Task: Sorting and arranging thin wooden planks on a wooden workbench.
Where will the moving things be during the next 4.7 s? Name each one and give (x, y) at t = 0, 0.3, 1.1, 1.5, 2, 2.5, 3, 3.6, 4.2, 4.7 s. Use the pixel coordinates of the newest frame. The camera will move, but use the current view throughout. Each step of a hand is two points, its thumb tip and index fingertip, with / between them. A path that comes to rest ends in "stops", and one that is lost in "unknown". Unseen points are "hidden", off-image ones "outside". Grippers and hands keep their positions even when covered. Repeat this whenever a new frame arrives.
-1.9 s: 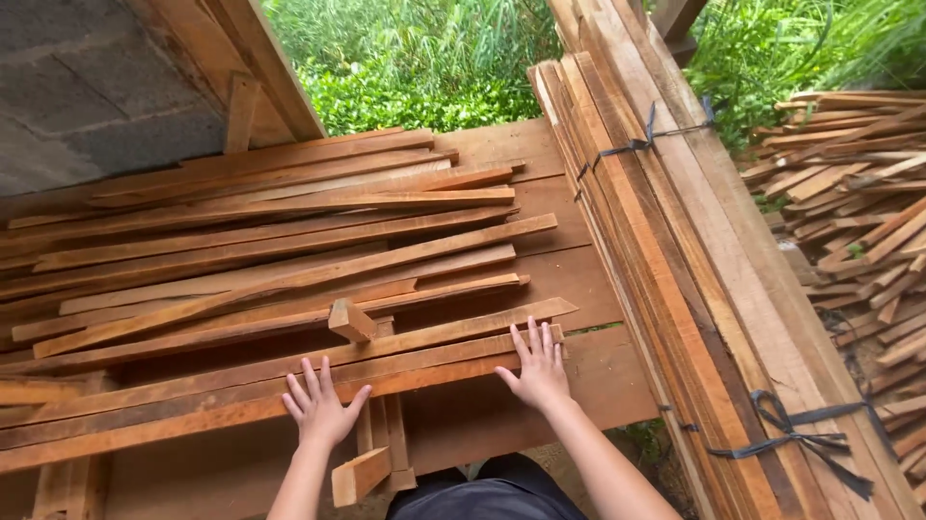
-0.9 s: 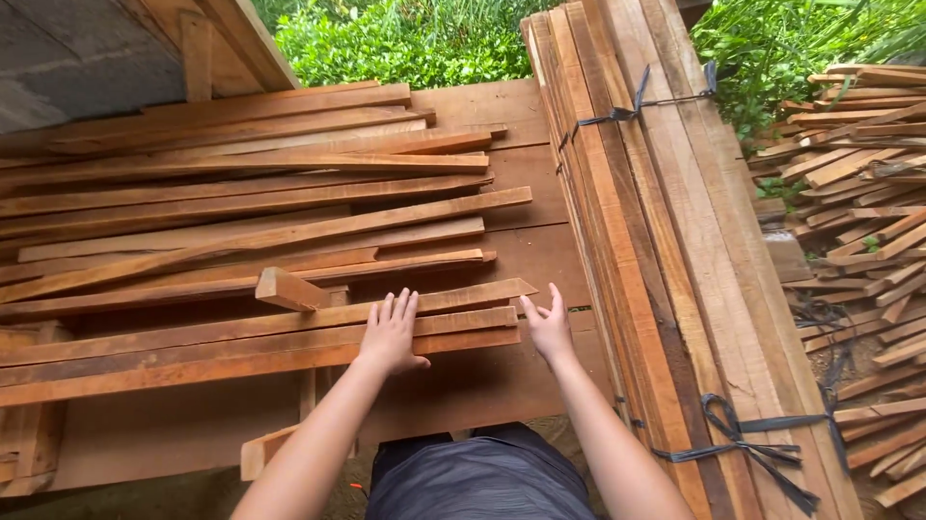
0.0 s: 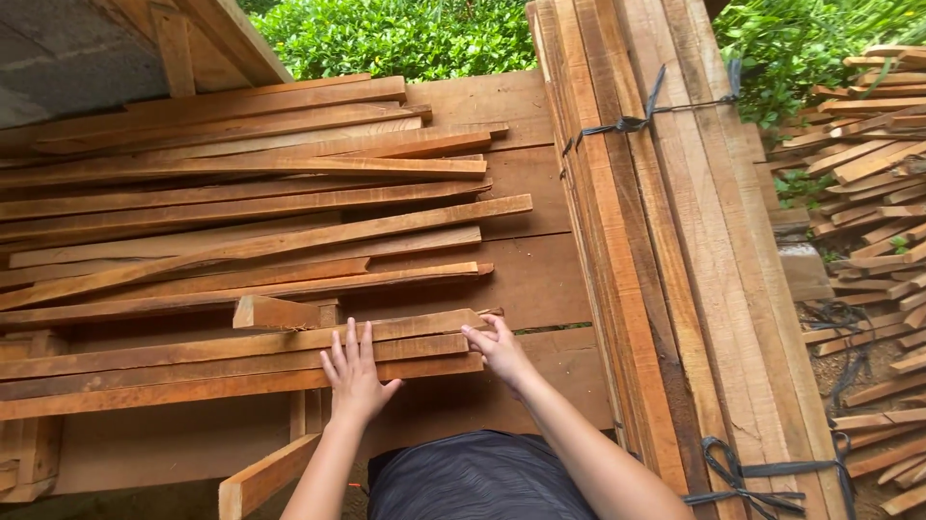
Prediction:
bunch of thin wooden planks: (249, 363) (242, 365) (243, 365) (215, 360) (220, 361) (218, 360) (230, 348) (239, 362) (245, 377) (261, 375)
left hand: (397, 385)/(366, 324) (389, 387)/(361, 327) (391, 385)/(364, 326) (389, 386)/(359, 330) (356, 387)/(373, 386) (349, 354)/(378, 352) (349, 349)/(379, 348) (401, 355)/(427, 369) (426, 395)/(411, 322) (415, 393)/(401, 326)
right hand: (463, 328)/(483, 317) (461, 329)/(467, 322) (475, 316)/(483, 312) (443, 318)/(444, 321) (443, 311)/(455, 297) (394, 324)/(414, 333) (390, 322)/(417, 335) (466, 310)/(473, 300) (463, 351)/(483, 334) (441, 353)/(476, 330)

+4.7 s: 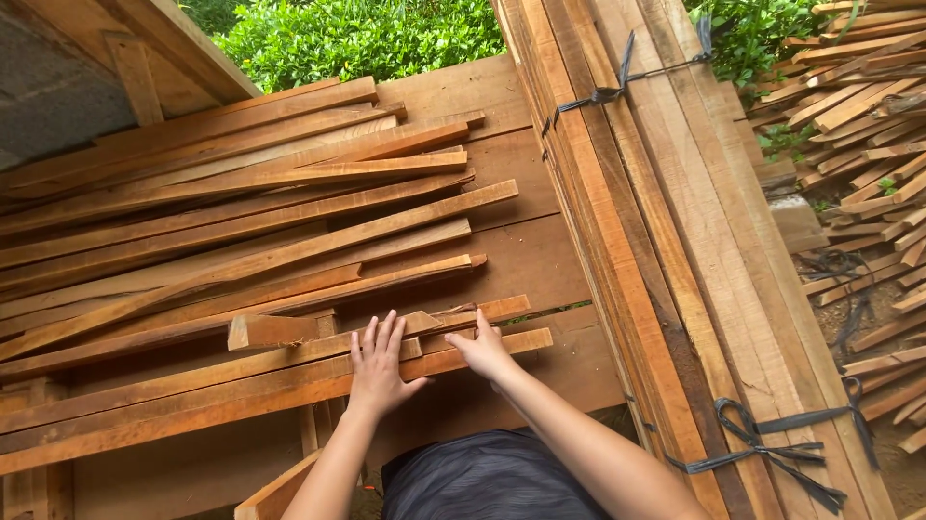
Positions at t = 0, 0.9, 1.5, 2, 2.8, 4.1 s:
right hand: (444, 342)/(478, 315) (494, 331)/(520, 314) (479, 337)/(500, 300) (501, 329)/(500, 300) (501, 329)/(492, 298) (549, 285)/(535, 303)

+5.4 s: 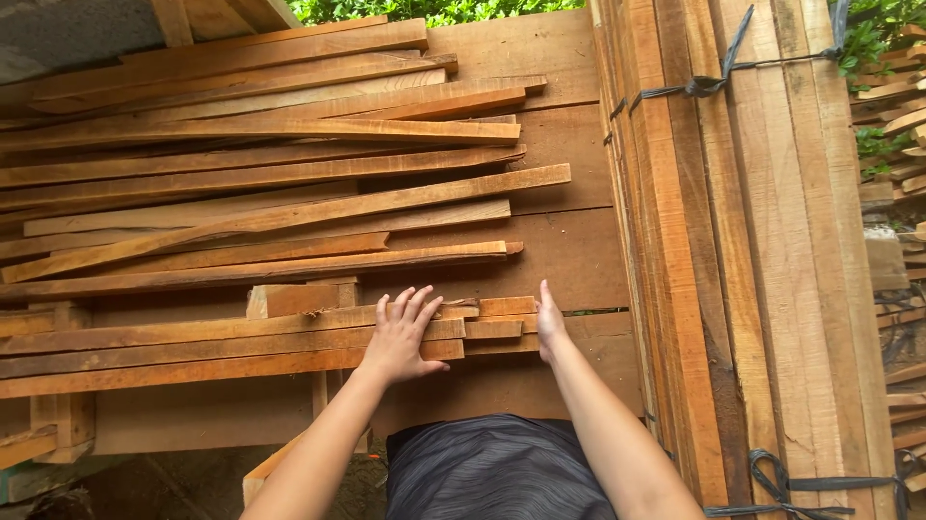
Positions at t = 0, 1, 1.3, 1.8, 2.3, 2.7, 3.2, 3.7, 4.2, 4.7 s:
bunch of thin wooden planks: (275, 345) (275, 356) (275, 356) (299, 354) (305, 357) (301, 355) (292, 352) (302, 344) stops
left hand: (442, 370)/(438, 299) (453, 371)/(437, 296) (459, 377)/(441, 298) (510, 364)/(514, 296) (503, 365)/(500, 299) (460, 361)/(446, 296) (458, 364)/(449, 295) (456, 365)/(446, 294) (457, 362)/(446, 293) (459, 357)/(447, 291)
right hand: (554, 284)/(531, 301) (465, 365)/(447, 300) (475, 372)/(459, 307) (548, 362)/(536, 297) (538, 349)/(550, 317) (506, 318)/(499, 310) (538, 253)/(526, 284) (527, 263)/(512, 289) (529, 258)/(517, 277) (600, 263)/(574, 282)

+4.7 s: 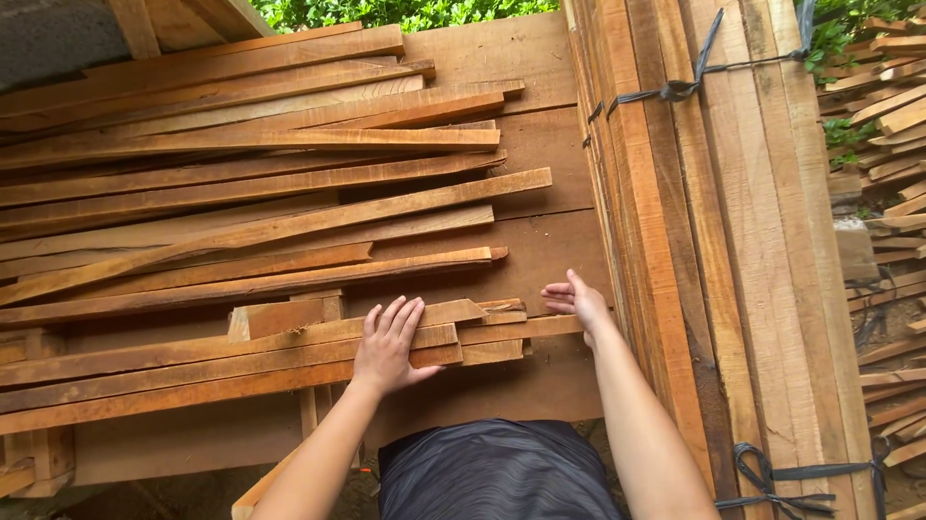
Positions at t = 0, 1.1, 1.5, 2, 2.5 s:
right hand: (575, 270)/(551, 289) (523, 285)/(496, 291) (496, 369)/(504, 342) (500, 369)/(503, 342) (518, 360)/(519, 336)

